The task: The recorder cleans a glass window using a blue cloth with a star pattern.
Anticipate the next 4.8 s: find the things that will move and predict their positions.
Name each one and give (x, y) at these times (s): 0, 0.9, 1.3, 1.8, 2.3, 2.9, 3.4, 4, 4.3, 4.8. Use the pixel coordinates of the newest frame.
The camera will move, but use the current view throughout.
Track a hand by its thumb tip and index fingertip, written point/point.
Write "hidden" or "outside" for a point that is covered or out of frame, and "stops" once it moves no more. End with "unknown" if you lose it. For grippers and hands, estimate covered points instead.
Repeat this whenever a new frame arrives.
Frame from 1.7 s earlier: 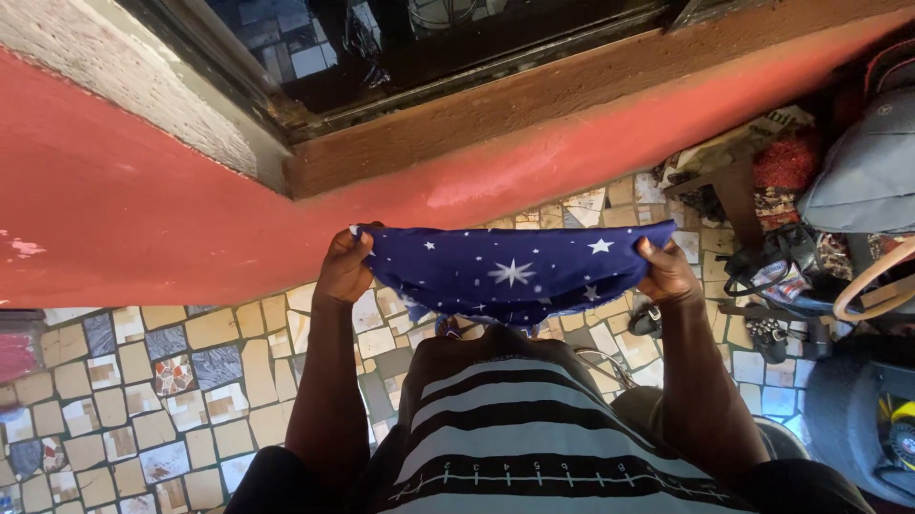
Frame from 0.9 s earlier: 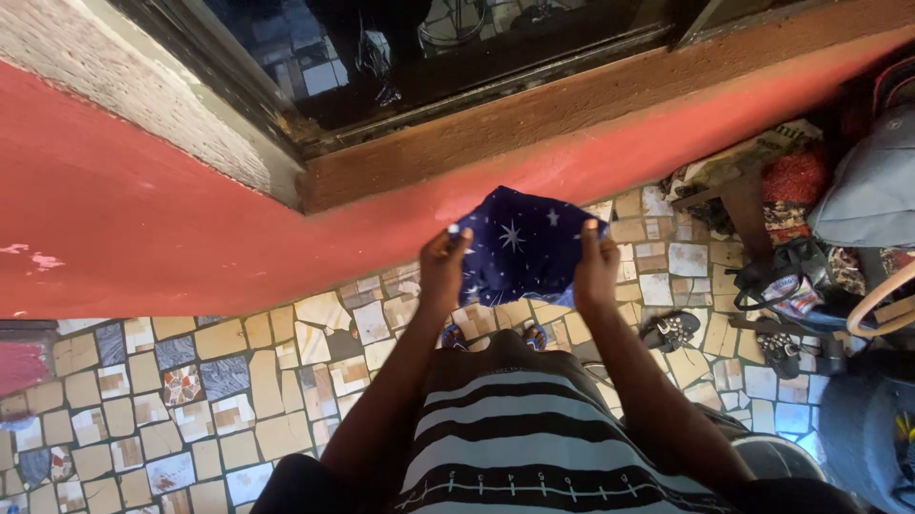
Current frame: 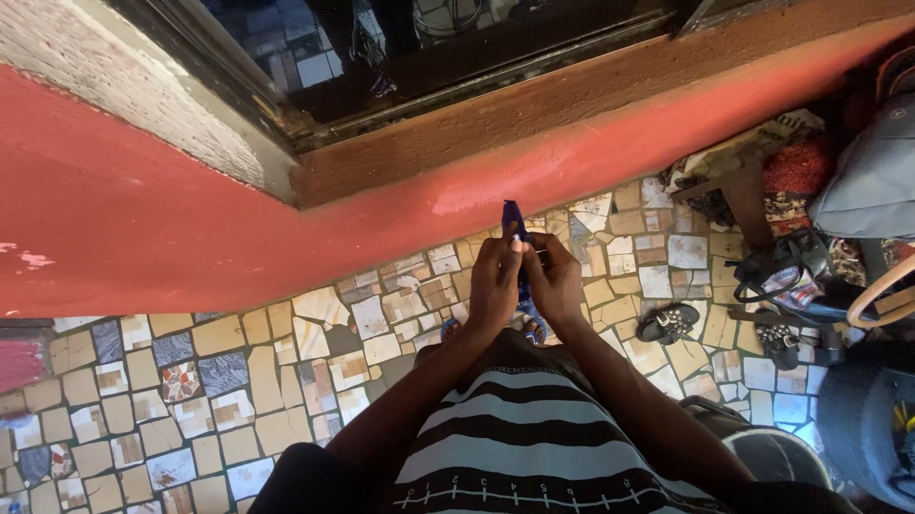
blue cloth with white stars: (516, 236) (517, 276) (514, 257) (503, 267) (514, 268) (488, 264) (499, 292) (518, 294) (504, 292) (526, 284)
left hand: (518, 246)/(519, 234) (479, 231)/(480, 220) (509, 244)/(511, 231) (496, 237)/(495, 225) (467, 239)/(464, 225) (489, 247)/(493, 242) (493, 273)/(488, 255) (460, 307)/(451, 305) (437, 313)/(414, 277) (514, 279)/(514, 259)
right hand: (524, 247)/(527, 242) (562, 261)/(566, 256) (566, 273)/(574, 247) (535, 268)/(549, 256) (566, 263)/(569, 255) (517, 271)/(525, 241) (500, 268)/(503, 260) (546, 275)/(553, 268) (533, 281)/(539, 275) (537, 272)/(538, 267)

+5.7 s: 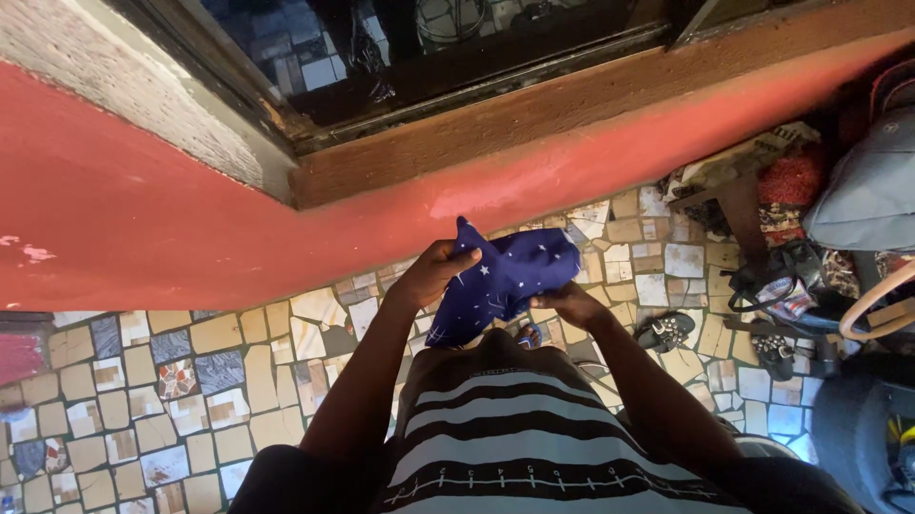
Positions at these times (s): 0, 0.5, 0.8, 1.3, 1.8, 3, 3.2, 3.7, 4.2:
blue cloth with white stars: (500, 278) (501, 270) (506, 300) (506, 283) (512, 276) (509, 280) (511, 279) (512, 268) (515, 292)
left hand: (476, 254)/(480, 261) (446, 228)/(459, 226) (462, 263)/(468, 265) (466, 252)/(439, 226) (478, 271)/(480, 227) (464, 267)/(461, 248) (461, 261)/(456, 246) (462, 261)/(455, 228) (469, 275)/(473, 266)
right hand: (533, 303)/(529, 269) (542, 287)/(534, 266) (542, 277)/(535, 276) (552, 271)/(552, 261) (548, 280)/(555, 236) (550, 273)/(554, 263) (549, 270)/(555, 258) (566, 251)/(571, 239) (599, 253)/(548, 272)

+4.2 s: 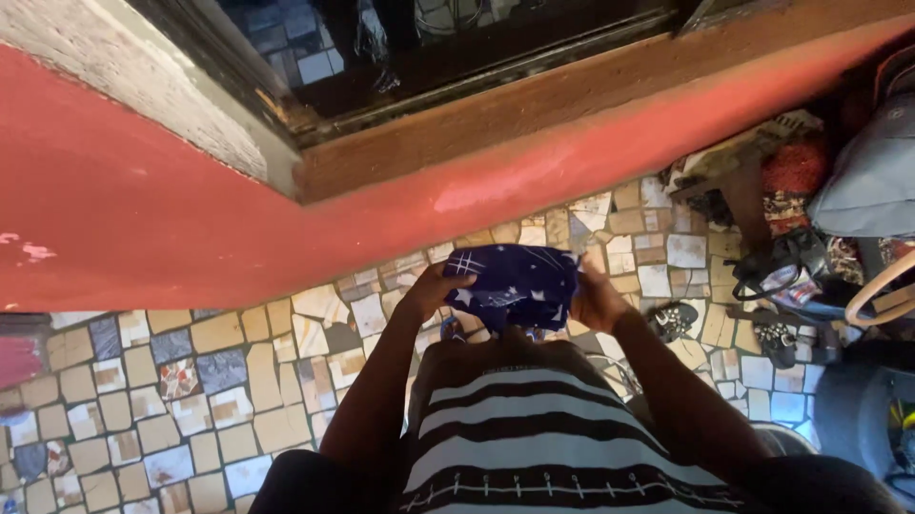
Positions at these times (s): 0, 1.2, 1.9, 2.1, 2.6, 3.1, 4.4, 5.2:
blue cloth with white stars: (513, 286) (516, 257) (512, 257) (525, 256) (519, 245) (527, 256) (520, 280) (510, 285)
left hand: (467, 270)/(471, 260) (465, 274)/(467, 251) (481, 282)/(470, 233) (496, 284)/(488, 230) (512, 282)/(502, 226) (501, 252)/(490, 233) (513, 251)/(513, 247) (509, 252)/(506, 252)
right hand: (598, 244)/(546, 264) (557, 287)/(555, 253) (534, 265)/(547, 245) (542, 254)/(556, 255) (514, 262)/(527, 260) (546, 253)/(537, 244) (557, 240)/(539, 246) (528, 253)/(531, 242)

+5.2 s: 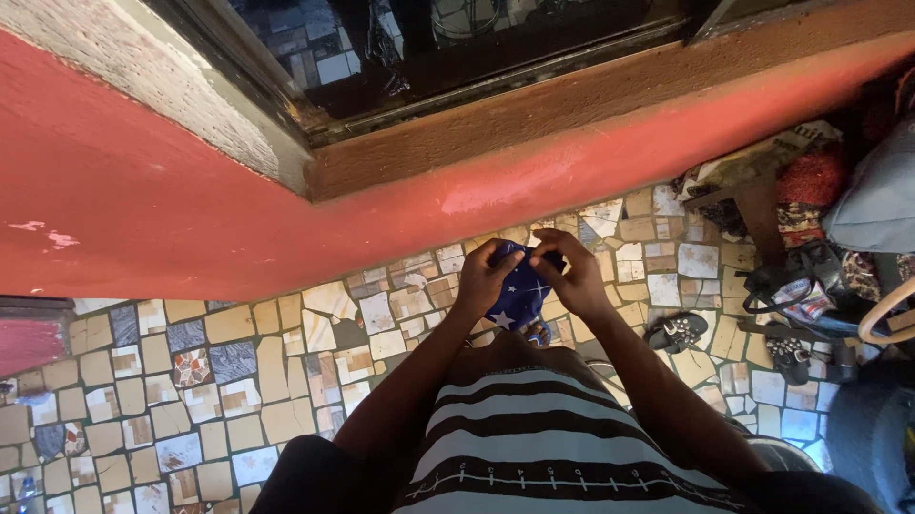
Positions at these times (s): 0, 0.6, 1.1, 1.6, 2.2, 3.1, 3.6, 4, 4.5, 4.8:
blue cloth with white stars: (519, 287) (529, 292) (524, 300) (542, 279) (511, 252) (526, 276) (525, 292) (528, 279) (527, 269) (530, 260)
left hand: (519, 254)/(515, 254) (531, 276)/(528, 257) (536, 282)/(532, 265) (524, 304)/(512, 280) (511, 265)/(511, 264) (511, 263)/(511, 270) (505, 251)/(512, 257) (514, 259)/(520, 258) (516, 261)/(514, 256) (520, 261)/(498, 242)
right hand: (538, 256)/(541, 245) (551, 252)/(552, 250) (528, 261)/(529, 251) (568, 244)/(567, 240) (562, 252)/(531, 268) (545, 258)/(531, 259) (533, 267)/(526, 260) (544, 254)/(533, 248) stops

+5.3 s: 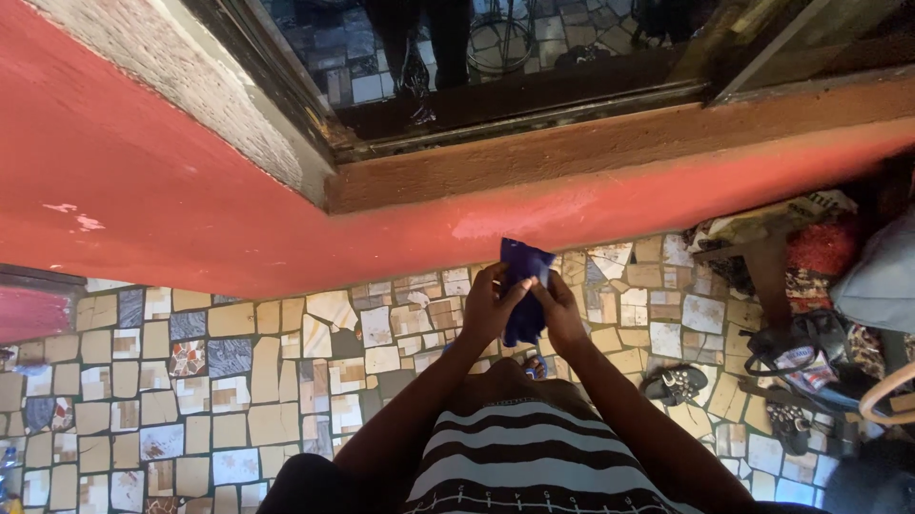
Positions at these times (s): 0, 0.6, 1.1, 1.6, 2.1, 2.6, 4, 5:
blue cloth with white stars: (525, 288) (522, 293) (522, 291) (530, 293) (528, 311) (518, 289) (461, 216) (445, 141)
left hand: (526, 284)/(508, 266) (517, 286)/(514, 267) (523, 299)/(518, 274) (518, 305)/(521, 280) (515, 310)/(522, 293) (494, 272)/(505, 262) (477, 234)/(467, 217) (439, 153)/(426, 137)
right hand: (535, 282)/(530, 272) (564, 272)/(558, 265) (558, 271)/(555, 261) (562, 283)/(561, 273) (561, 288)/(561, 286) (536, 325)/(533, 310) (460, 256)/(475, 208) (450, 185)/(455, 124)

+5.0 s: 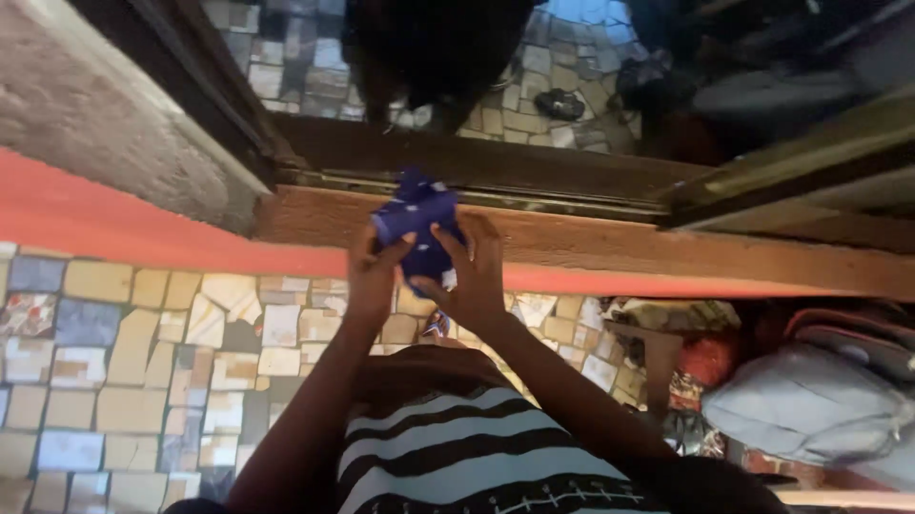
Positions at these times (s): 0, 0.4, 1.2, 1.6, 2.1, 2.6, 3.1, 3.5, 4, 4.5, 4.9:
blue cloth with white stars: (420, 233) (439, 105) (388, 73) (379, 102) (416, 36) (365, 104) (372, 91) (373, 127) (376, 152) (439, 183) (492, 174)
left hand: (410, 239)/(402, 217) (401, 160)/(399, 138) (282, 142)/(289, 118) (273, 152)/(288, 125) (281, 163)/(306, 141) (253, 151)/(282, 128) (249, 141)/(275, 107) (247, 125)/(282, 100) (256, 123)/(289, 104) (279, 130)/(291, 115) (362, 148)/(377, 154)
right hand: (411, 280)/(436, 228) (419, 162)/(403, 145) (393, 111)/(349, 87) (369, 134)/(329, 109) (411, 85)/(389, 46) (361, 137)/(316, 118) (370, 126)/(327, 103) (382, 158)/(343, 132) (373, 173)/(332, 153) (432, 221)/(409, 204) (498, 195)/(491, 174)

